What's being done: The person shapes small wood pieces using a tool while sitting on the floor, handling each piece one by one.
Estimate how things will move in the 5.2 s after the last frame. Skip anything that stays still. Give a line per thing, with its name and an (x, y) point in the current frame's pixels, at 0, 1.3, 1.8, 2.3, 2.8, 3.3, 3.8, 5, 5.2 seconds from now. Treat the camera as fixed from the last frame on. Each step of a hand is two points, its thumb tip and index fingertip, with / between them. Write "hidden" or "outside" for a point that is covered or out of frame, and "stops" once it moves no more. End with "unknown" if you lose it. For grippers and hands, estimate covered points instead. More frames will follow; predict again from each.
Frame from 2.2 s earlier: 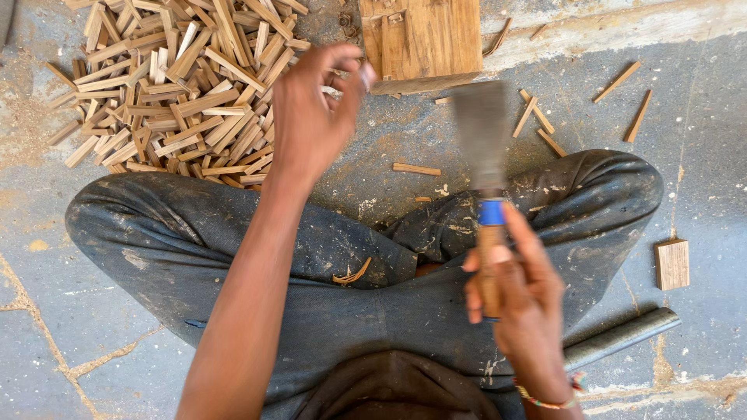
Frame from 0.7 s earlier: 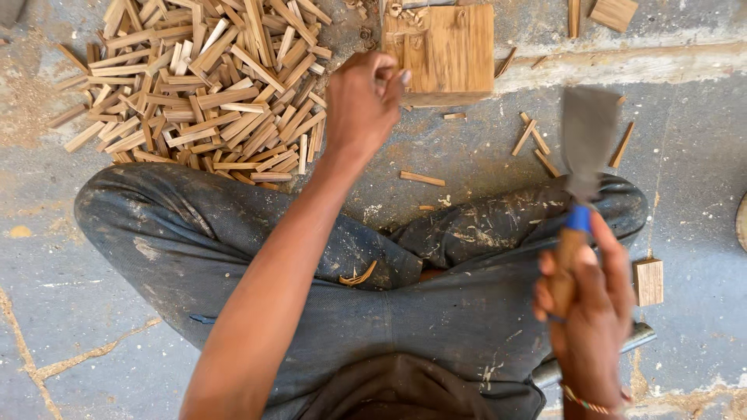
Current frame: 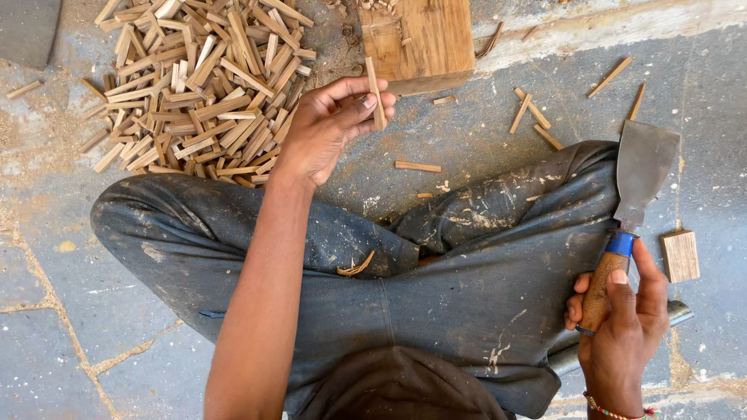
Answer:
wide chisel with wooden handle and blue band: (626, 228) (627, 230) (612, 315) (615, 320) (617, 296) (640, 243) (645, 227) (635, 226) (635, 221)
small wooden stick: (376, 93) (525, 150) stops
left hand: (374, 99)/(384, 82) (598, 218)/(612, 188) unknown
right hand: (619, 272)/(635, 242) (627, 281)/(637, 259) (595, 281)/(601, 285) (596, 280)/(599, 296) (606, 272)/(596, 301) (617, 267)/(607, 280) (614, 252)/(633, 253) (604, 249)/(622, 245) (604, 245)/(620, 242)

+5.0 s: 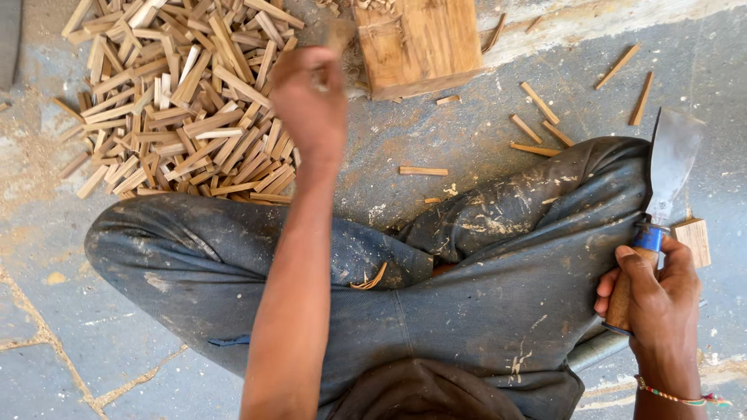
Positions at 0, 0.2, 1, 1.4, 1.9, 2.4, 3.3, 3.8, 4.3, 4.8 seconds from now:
wide chisel with wooden handle and blue band: (652, 223) (653, 217) (655, 220) (655, 218) (653, 223) (534, 208) (448, 203) (413, 186) (407, 140) (568, 138)
small wooden stick: (336, 41) (347, 40) (387, 35) (367, 50) (379, 55) (381, 50) (386, 47) stops
left hand: (329, 58)/(333, 54) (360, 44)/(362, 40) (364, 55)/(375, 41) (358, 70)/(351, 54) (381, 39)/(368, 48) (389, 51)/(373, 55) (364, 61)/(361, 54) (402, 203)/(408, 164) (394, 146)/(410, 110) (386, 72)/(367, 58)
right hand: (623, 247)/(639, 242) (622, 243)/(637, 238) (624, 243)/(638, 241) (625, 243)/(638, 238) (620, 251)/(640, 244) (519, 270)/(535, 223) (464, 250)/(460, 207) (428, 225)/(421, 196) (422, 169)/(413, 151) (579, 183)/(565, 153)

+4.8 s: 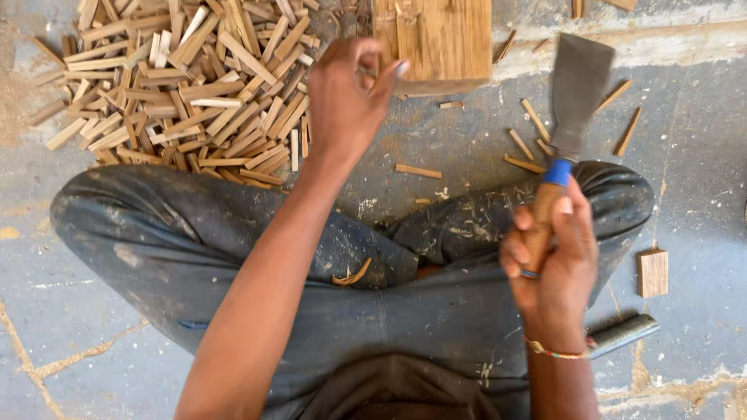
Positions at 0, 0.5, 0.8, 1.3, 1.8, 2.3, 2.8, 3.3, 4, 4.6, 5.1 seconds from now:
wide chisel with wooden handle and blue band: (564, 156) (532, 225) (474, 219) (414, 181) (410, 126) (578, 144) (481, 201) (411, 189) stops
left hand: (396, 67)/(379, 50) (389, 45)/(379, 45) (385, 37)/(380, 44) (392, 185)/(407, 152) (383, 131)/(407, 104) (394, 64)/(392, 56) (389, 47)/(380, 54) (399, 52)/(381, 54) (397, 50)/(387, 55) stops
right hand: (569, 200)/(558, 170) (536, 272)/(531, 235) (483, 265)/(477, 228) (432, 219)/(419, 191) (426, 159)/(413, 143) (579, 192)/(563, 165) (495, 245)/(482, 211) (430, 226)/(416, 197) stops

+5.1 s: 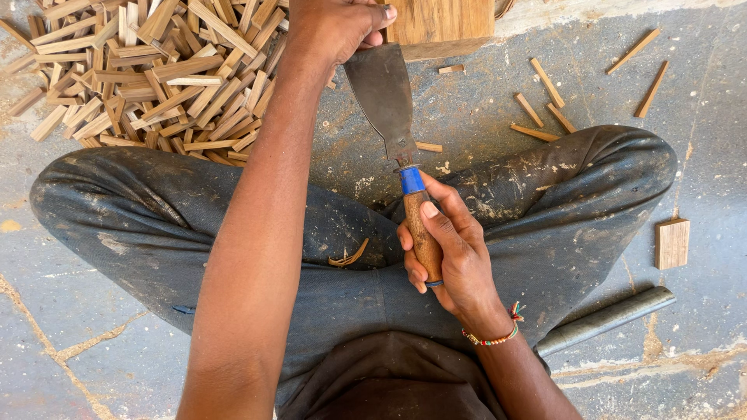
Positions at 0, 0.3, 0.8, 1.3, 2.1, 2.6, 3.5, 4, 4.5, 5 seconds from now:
wide chisel with wooden handle and blue band: (407, 166) (408, 165) (403, 166) (404, 111) (627, 200) (606, 182) (402, 160) (426, 117) (627, 232) (630, 220)
small wooden stick: (383, 16) (384, 18) outside outside outside (375, 5) (385, 5) (394, 5) (402, 5) (447, 111)
left hand: (388, 13)/(380, 20) (387, 14)/(382, 20) (387, 65)/(379, 51) (386, 105)/(407, 75) (388, 20)/(374, 4) outside/(370, 9) (382, 174)/(401, 137) (372, 94)/(382, 57) (397, 36)/(395, 23) (449, 123)/(458, 109)
right hand: (430, 205)/(413, 173) (430, 204)/(413, 173) (426, 206)/(411, 177) (423, 145)/(408, 126) (628, 243)/(624, 207) (606, 229)/(601, 192) (424, 196)/(408, 171) (453, 164)/(441, 132) (629, 276)/(634, 240) (628, 264)/(627, 231)

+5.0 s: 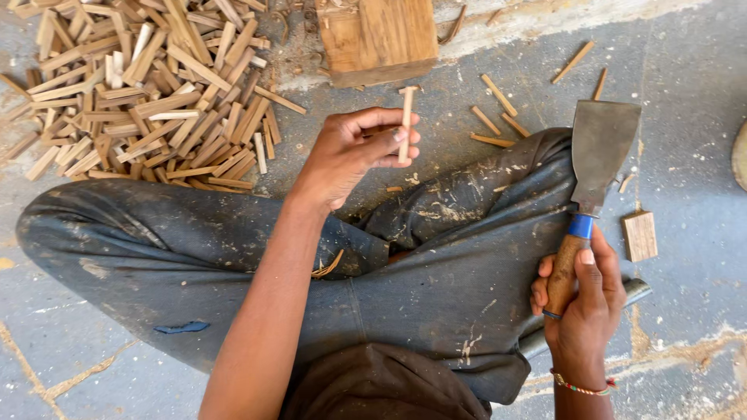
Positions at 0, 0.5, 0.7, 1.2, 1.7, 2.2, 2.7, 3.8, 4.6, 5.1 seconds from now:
wide chisel with wooden handle and blue band: (585, 211) (591, 212) (593, 209) (600, 203) (602, 202) (599, 204) (599, 202) (596, 201) stops
small wooden stick: (406, 125) (460, 142) stops
small wooden stick: hidden hidden hidden hidden hidden (248, 82) hidden (312, 90) (340, 29) (342, 42)
left hand: (406, 135)/(414, 122) (368, 111)/(370, 92) (207, 71)/(206, 64) (260, 101)/(274, 97) (247, 104)/(256, 95) (251, 79)/(245, 51) outside (317, 95)/(312, 77) (324, 40)/(326, 37) (337, 38)/(333, 28)
right hand: (588, 253)/(585, 222) (588, 254)/(589, 228) (572, 249)/(583, 230) (566, 233)/(591, 224) (569, 231)/(588, 230) (567, 230)/(587, 226) (569, 228)/(584, 226) (564, 222)/(579, 225) (564, 222)/(577, 226) (562, 233)/(581, 224)

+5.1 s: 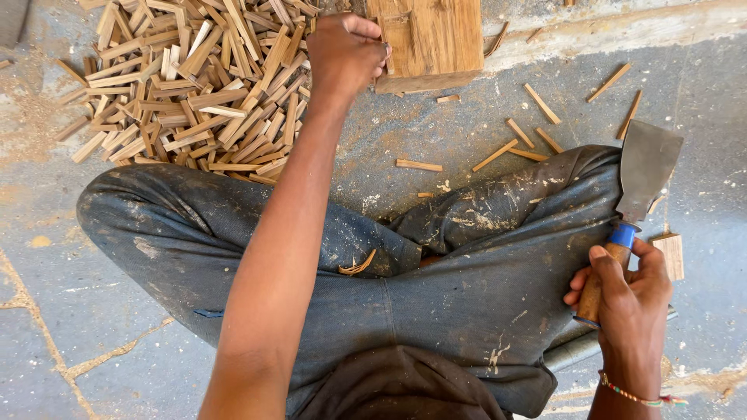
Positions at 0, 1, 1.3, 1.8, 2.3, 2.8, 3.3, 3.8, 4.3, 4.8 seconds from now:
wide chisel with wooden handle and blue band: (627, 222) (409, 174) (407, 170) (404, 174) (412, 167) (409, 169) (432, 152) (418, 167) (399, 117) (595, 176)
left hand: (381, 45)/(378, 35) (386, 181)/(403, 145) (391, 185)/(407, 154) (372, 181)/(409, 152) (393, 179)/(413, 146) (381, 168)/(412, 134) (399, 165)/(428, 135) (397, 183)/(419, 146) (373, 126)/(408, 97) (398, 53)/(380, 40)
right hand: (594, 249)/(613, 241) (426, 213)/(417, 179) (422, 207)/(416, 177) (415, 208)/(413, 185) (426, 203)/(418, 177) (421, 188)/(414, 166) (446, 189)/(439, 162) (439, 201)/(428, 180) (412, 147)/(404, 135) (600, 220)/(595, 188)

